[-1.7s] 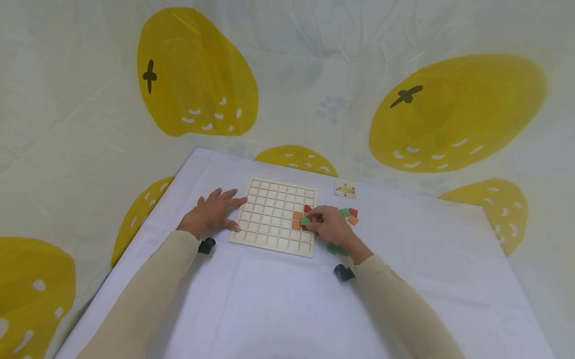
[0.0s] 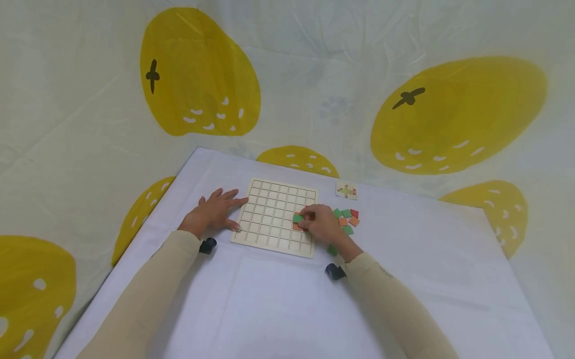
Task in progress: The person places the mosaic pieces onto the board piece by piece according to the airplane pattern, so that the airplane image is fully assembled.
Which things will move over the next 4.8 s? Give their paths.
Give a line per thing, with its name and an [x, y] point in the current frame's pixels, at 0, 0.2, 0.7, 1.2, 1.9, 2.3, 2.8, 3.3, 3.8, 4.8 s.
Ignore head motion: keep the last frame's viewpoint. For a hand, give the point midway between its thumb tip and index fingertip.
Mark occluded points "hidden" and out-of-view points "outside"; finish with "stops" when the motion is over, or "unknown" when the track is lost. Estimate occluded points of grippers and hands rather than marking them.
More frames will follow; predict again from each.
right hand: [303, 221] [302, 220] [300, 220] [299, 219] [297, 218] [297, 217] [296, 217] [295, 216] [294, 217] [318, 224]

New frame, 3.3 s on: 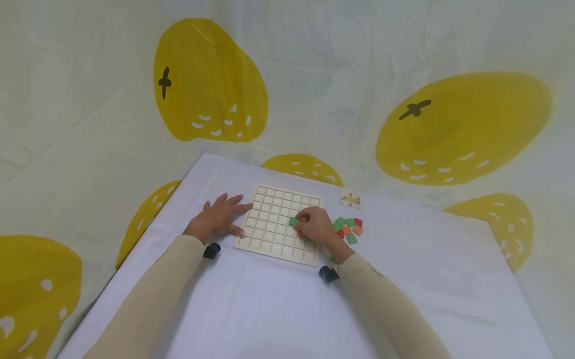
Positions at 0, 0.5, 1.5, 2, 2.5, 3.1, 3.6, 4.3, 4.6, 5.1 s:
green square mosaic tile: [337, 258] [337, 258] [337, 258] [337, 258] [337, 258] [338, 256] [332, 252] [322, 246] [317, 244] [312, 241]
right hand: [300, 223] [299, 223] [322, 231] [337, 240] [344, 253] [345, 259] [339, 255] [328, 248] [323, 247] [319, 243]

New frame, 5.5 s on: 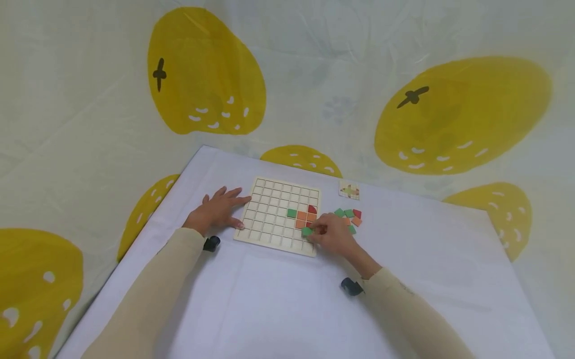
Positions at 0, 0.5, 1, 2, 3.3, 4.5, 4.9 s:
green square mosaic tile: [306, 231] [300, 228] [296, 226] [292, 223] stops
right hand: [312, 233] [306, 231] [303, 230] [298, 226] [296, 225] [320, 231] [340, 238]

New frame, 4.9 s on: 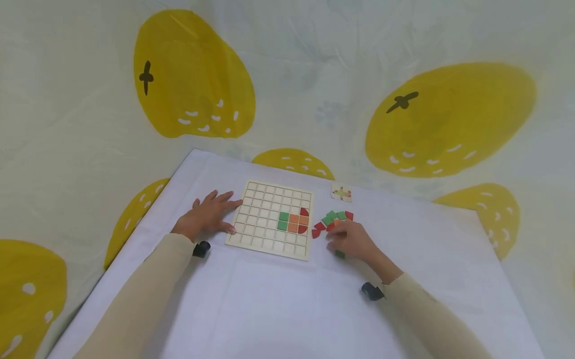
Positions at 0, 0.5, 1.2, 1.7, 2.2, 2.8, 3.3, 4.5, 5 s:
green square mosaic tile: [340, 253] [340, 253] [338, 251] [336, 249] [334, 248] [323, 242] [314, 238] [296, 232] [290, 228]
right hand: [332, 241] [347, 252] [346, 253] [344, 251] [341, 250] [329, 243] [320, 240] [303, 236] [298, 232]

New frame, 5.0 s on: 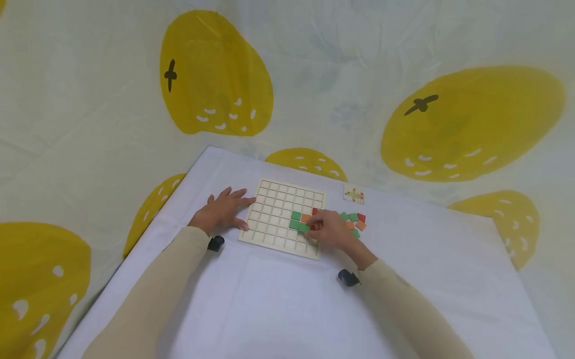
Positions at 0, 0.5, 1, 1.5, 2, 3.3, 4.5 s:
green square mosaic tile: [302, 227] [296, 224] [292, 222] [289, 219] [288, 217] stops
right hand: [310, 231] [305, 227] [299, 224] [296, 221] [294, 219] stops

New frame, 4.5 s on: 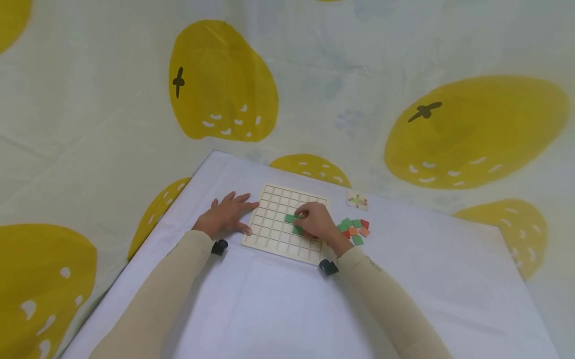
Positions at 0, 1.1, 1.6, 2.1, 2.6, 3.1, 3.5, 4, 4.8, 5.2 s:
green square mosaic tile: [358, 240] [358, 240] [358, 240] [358, 241] [353, 243] [340, 241] [329, 235] [316, 230] [304, 226] [298, 222]
right hand: [299, 220] [347, 225] [368, 236] [365, 241] [360, 243] [347, 242] [335, 238] [322, 234] [310, 228] [305, 225]

